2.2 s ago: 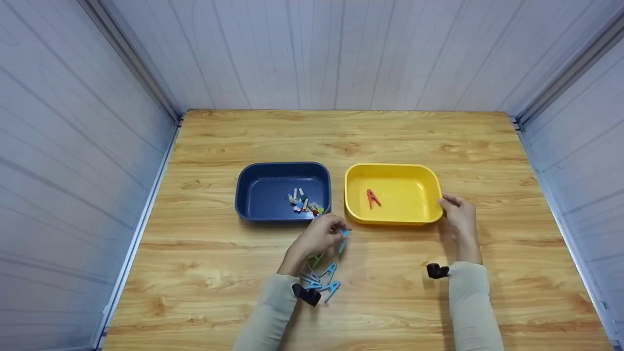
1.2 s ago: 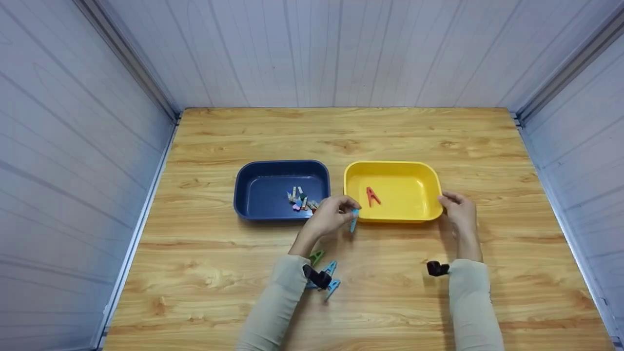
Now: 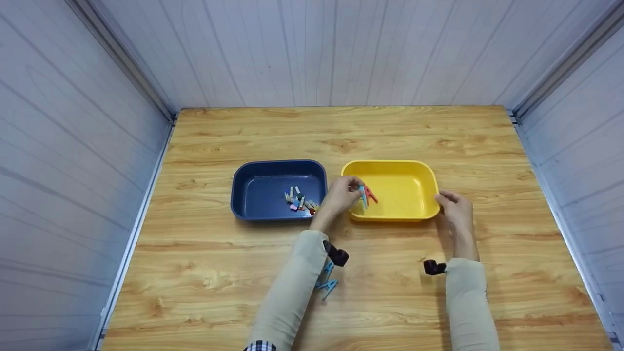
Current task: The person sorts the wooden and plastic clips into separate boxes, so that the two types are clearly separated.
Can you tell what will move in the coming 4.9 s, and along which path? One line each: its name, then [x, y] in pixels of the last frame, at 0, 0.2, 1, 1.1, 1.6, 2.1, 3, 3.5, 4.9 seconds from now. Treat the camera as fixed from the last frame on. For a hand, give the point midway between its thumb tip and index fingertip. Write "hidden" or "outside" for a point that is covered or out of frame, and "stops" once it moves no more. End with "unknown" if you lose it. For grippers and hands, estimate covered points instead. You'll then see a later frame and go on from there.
green plastic clothespin: [313, 258] [313, 258] [313, 258] [313, 258] [313, 258] [313, 258] [313, 258] [318, 252] [329, 239]
left hand: [360, 188] [358, 183] [347, 191] [345, 193] [339, 206] [336, 220] [323, 241] [319, 249] [328, 233]

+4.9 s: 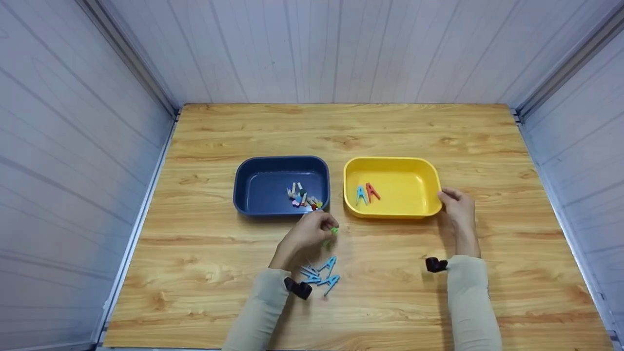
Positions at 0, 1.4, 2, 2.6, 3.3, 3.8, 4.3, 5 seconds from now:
green plastic clothespin: [331, 235] [357, 194] [361, 188] [365, 189] [379, 200] stops
left hand: [330, 229] [356, 187] [361, 181] [365, 180] [367, 176] [364, 181] [358, 190] [339, 212]

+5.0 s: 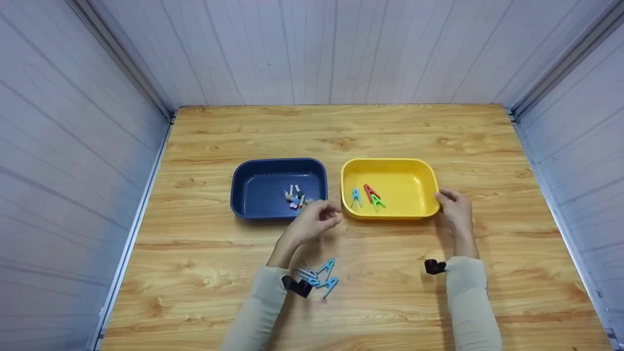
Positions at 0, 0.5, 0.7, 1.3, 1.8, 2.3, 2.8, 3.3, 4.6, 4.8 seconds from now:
blue plastic clothespin: [328, 267] [328, 267] [328, 267] [330, 262] [332, 263] [335, 258] [337, 248] [340, 237] [359, 201] [361, 200]
left hand: [337, 214] [336, 245] [335, 250] [333, 259] [331, 261] [337, 248] [338, 237] [341, 227] [358, 192] [361, 191]

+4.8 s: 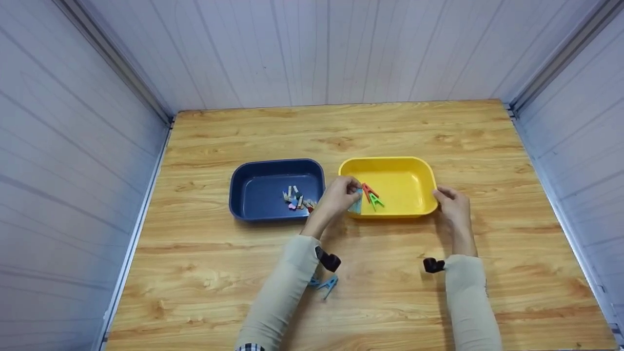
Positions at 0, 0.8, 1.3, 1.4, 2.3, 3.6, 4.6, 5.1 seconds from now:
left hand: [358, 190] [357, 183] [358, 181] [360, 181] [357, 181] [349, 205] [327, 247] [312, 260]

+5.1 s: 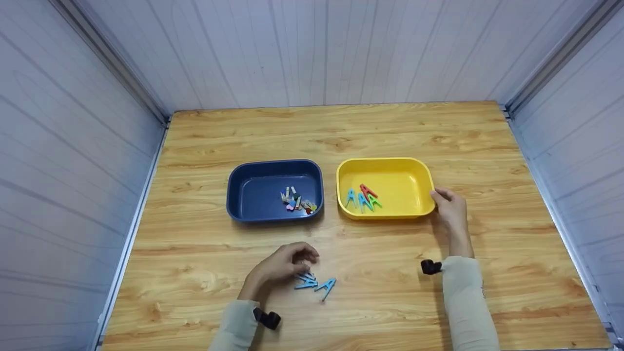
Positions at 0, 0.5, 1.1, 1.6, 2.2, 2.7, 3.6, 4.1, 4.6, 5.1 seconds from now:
pale lavender-blue plastic clothespin: [307, 276] [307, 273] [311, 263] [311, 263] [322, 244] [327, 235] [349, 214] [359, 202] [365, 196] [366, 194]
left hand: [311, 261] [304, 265] [305, 260] [306, 260] [315, 243] [320, 234] [342, 212] [353, 200] [360, 195] [362, 193]

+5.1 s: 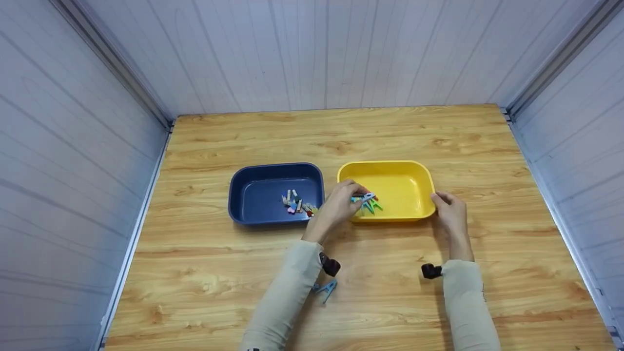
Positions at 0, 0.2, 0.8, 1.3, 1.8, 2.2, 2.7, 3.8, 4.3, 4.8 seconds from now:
left hand: [362, 196] [363, 195] [364, 192] [362, 194] [355, 199] [346, 209] [342, 225] [336, 277] [333, 283] [332, 282]

